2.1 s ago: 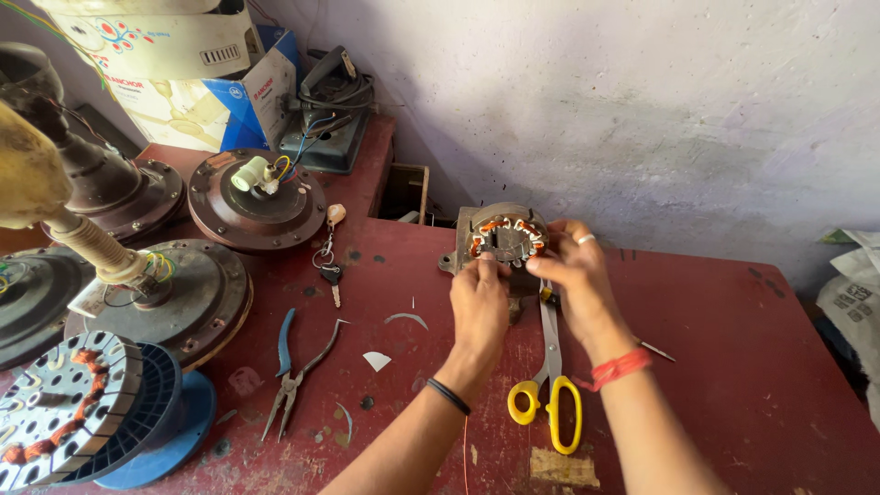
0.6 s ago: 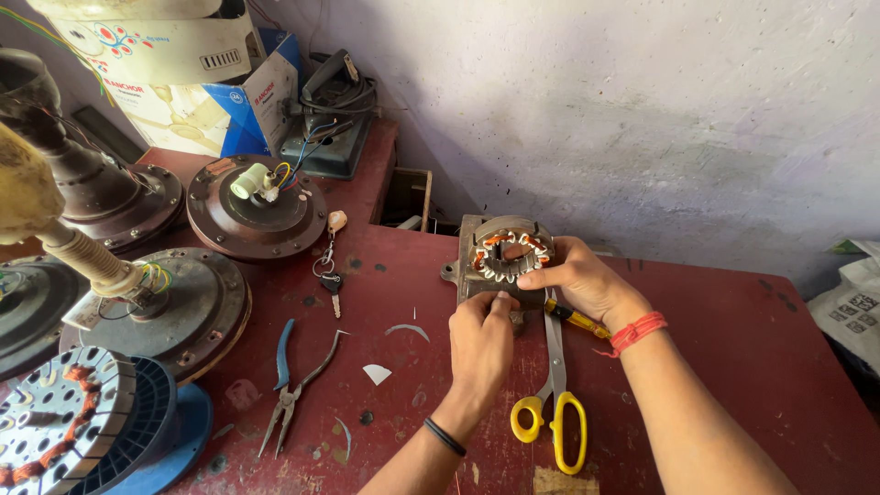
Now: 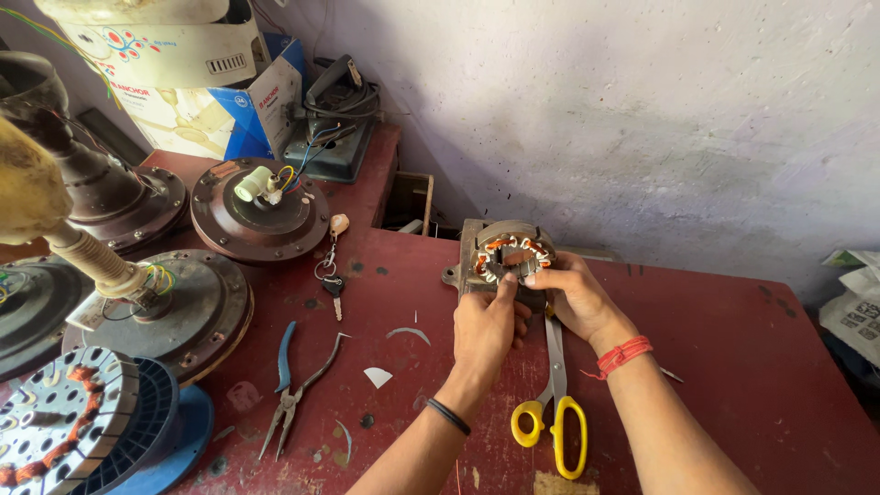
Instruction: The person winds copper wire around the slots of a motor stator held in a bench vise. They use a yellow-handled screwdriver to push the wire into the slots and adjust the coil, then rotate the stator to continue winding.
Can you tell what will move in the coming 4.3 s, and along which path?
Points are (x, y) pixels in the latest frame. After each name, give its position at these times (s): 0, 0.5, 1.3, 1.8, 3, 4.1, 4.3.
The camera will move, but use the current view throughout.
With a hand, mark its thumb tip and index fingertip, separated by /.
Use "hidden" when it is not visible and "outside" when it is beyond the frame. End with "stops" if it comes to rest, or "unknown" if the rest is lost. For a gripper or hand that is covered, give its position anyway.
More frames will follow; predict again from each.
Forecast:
left hand: (510, 274)/(524, 317) (500, 281)/(527, 313) (514, 290)/(513, 283) (517, 296)/(516, 290) (505, 278)/(515, 295) (497, 293)/(505, 315) (498, 303)/(502, 327)
right hand: (531, 278)/(511, 260) (531, 281)/(518, 264) (534, 287)/(518, 263) (532, 285)/(519, 264) (519, 290)/(511, 263) (517, 296)/(505, 263) (515, 299)/(507, 266)

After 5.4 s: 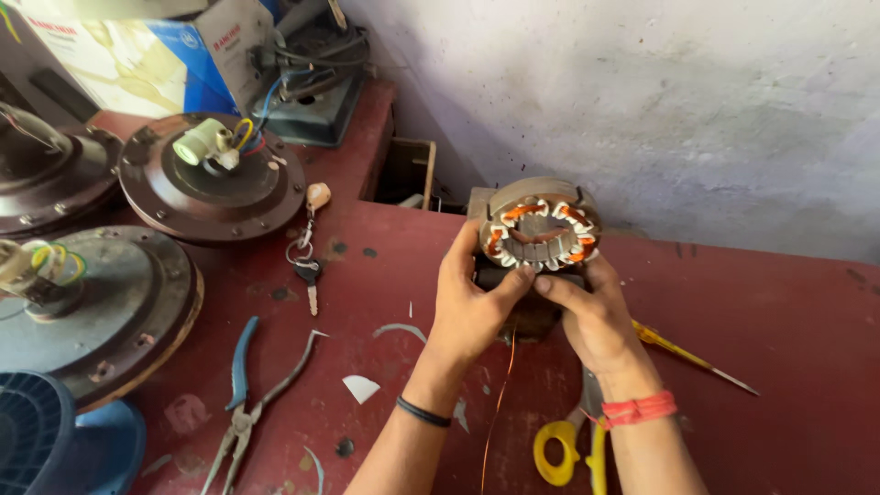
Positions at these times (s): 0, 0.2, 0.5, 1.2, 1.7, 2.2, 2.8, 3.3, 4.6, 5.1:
thin copper wire strand: (500, 396) (493, 394) (499, 386) (503, 384) (508, 366) (502, 362) (509, 357) stops
left hand: (532, 263)/(516, 229) (524, 269)/(514, 230) stops
right hand: (540, 281)/(540, 236) (551, 278)/(542, 234) (543, 266)/(537, 236) (542, 273)/(524, 248) (539, 273)/(522, 242) (540, 270)/(528, 243) (535, 270)/(525, 242) (533, 269)/(521, 242) (544, 268)/(534, 236) (541, 273)/(536, 234)

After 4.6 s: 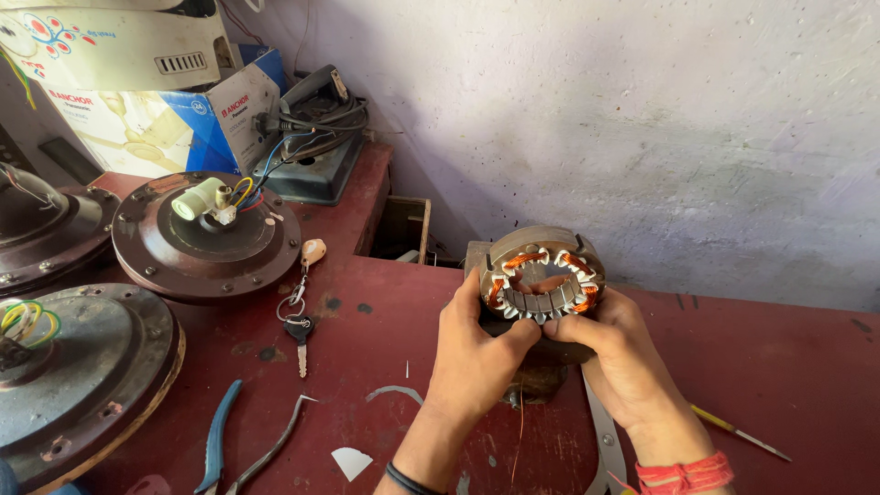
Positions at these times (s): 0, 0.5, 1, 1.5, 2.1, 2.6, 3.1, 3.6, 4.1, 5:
yellow-handled screwdriver: (701, 414) (701, 414) (701, 414) (701, 414) (696, 242) (646, 173) (620, 173) (624, 192) (607, 179) (596, 171)
thin copper wire strand: (521, 426) (523, 424) (525, 424) (527, 419) (524, 417) (526, 407) (529, 411) (529, 439) (529, 427) (530, 420)
right hand: (555, 321)/(542, 287) (552, 327)/(544, 285) (555, 328)/(543, 290) (595, 344)/(584, 289) (696, 252)/(697, 245) (687, 164)/(678, 144) (659, 162)/(645, 127) (631, 178)/(630, 130) (595, 194)/(601, 143) (598, 190)/(604, 136)

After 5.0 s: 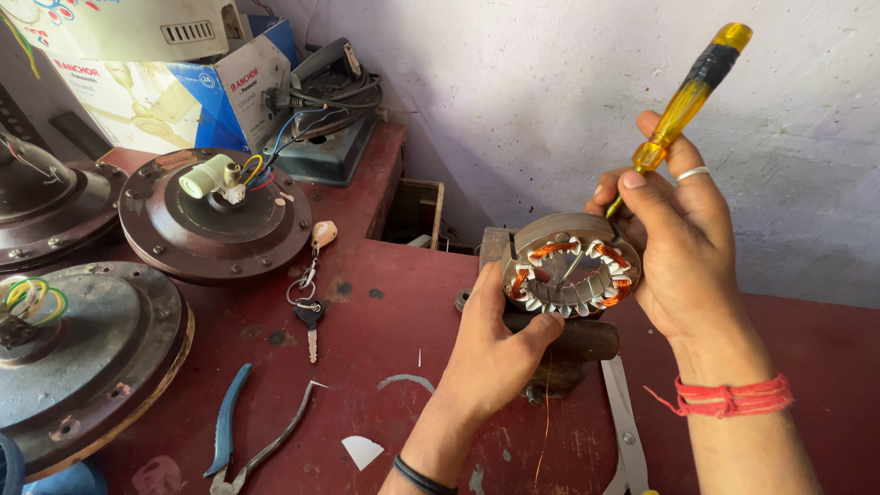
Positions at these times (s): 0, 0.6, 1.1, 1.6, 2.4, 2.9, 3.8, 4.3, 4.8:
yellow-handled screwdriver: (653, 151) (638, 158) (635, 154) (621, 173) (662, 158) (629, 157) (626, 153) (642, 161) (639, 296)
right hand: (632, 177)/(641, 118) (622, 181)/(634, 123) (616, 186)/(621, 140) (599, 193)/(612, 177) (623, 199)/(629, 180) (606, 207)/(602, 179) (606, 205)/(591, 177) (606, 208)/(604, 183) (639, 280)/(626, 287)

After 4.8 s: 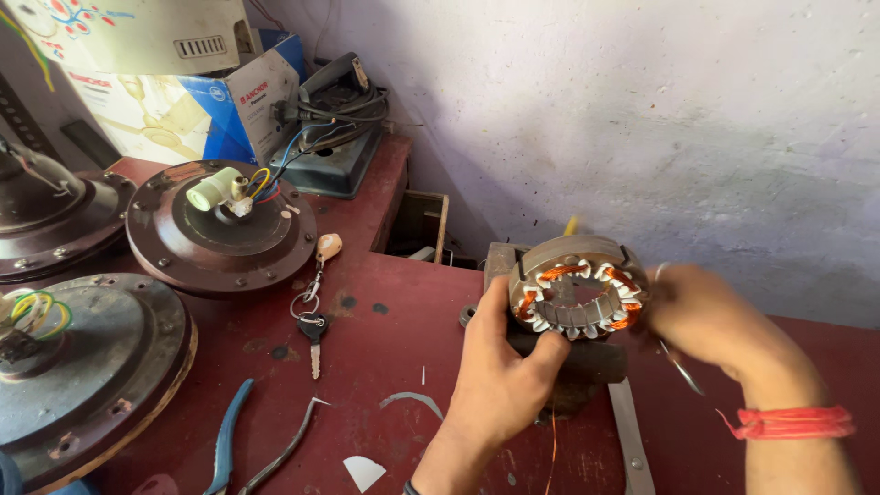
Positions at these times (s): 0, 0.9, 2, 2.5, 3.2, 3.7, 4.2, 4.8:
yellow-handled screwdriver: (646, 313) (670, 425) stops
right hand: (645, 297)/(632, 304) (585, 345)/(585, 275) (584, 345)/(576, 279) (592, 335)/(594, 280) (589, 344)/(578, 276) (587, 339)/(589, 277) (586, 339)/(582, 273) (583, 341)/(578, 280)

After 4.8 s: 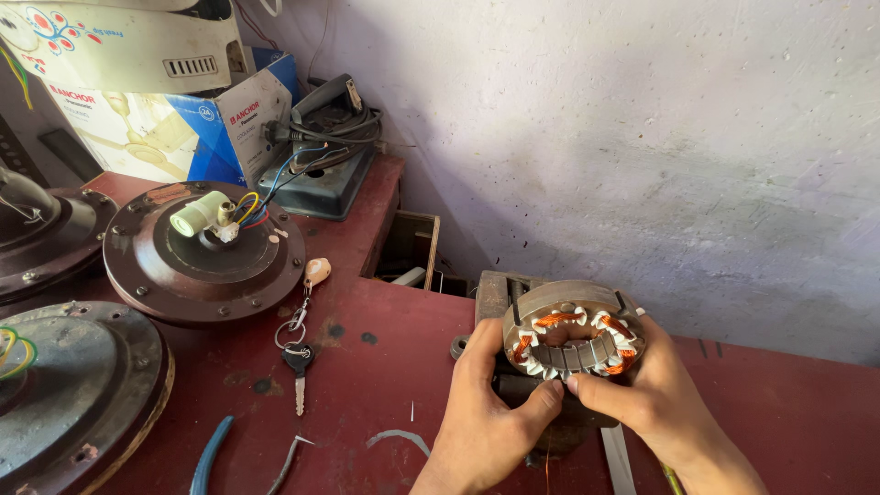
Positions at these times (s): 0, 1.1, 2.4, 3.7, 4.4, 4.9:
yellow-handled screwdriver: (671, 477) (671, 477) (671, 477) (671, 477) (650, 456) (679, 401)
motor stator with copper coils: (573, 333) (575, 330) (571, 330) (566, 352) (572, 344) (565, 348)
thin copper wire strand: (547, 473) (549, 476) (539, 447) (533, 458) (540, 474) (540, 474)
left hand: (555, 388)/(543, 331) (559, 380)/(550, 328) (520, 325)/(538, 326) (540, 343)/(553, 360) (518, 382)/(513, 329) (556, 392)/(515, 336)
right hand: (576, 379)/(571, 315) (574, 377)/(578, 302) (569, 386)/(564, 339) (565, 423)/(574, 368) outside/(659, 474) (680, 434)/(675, 419)

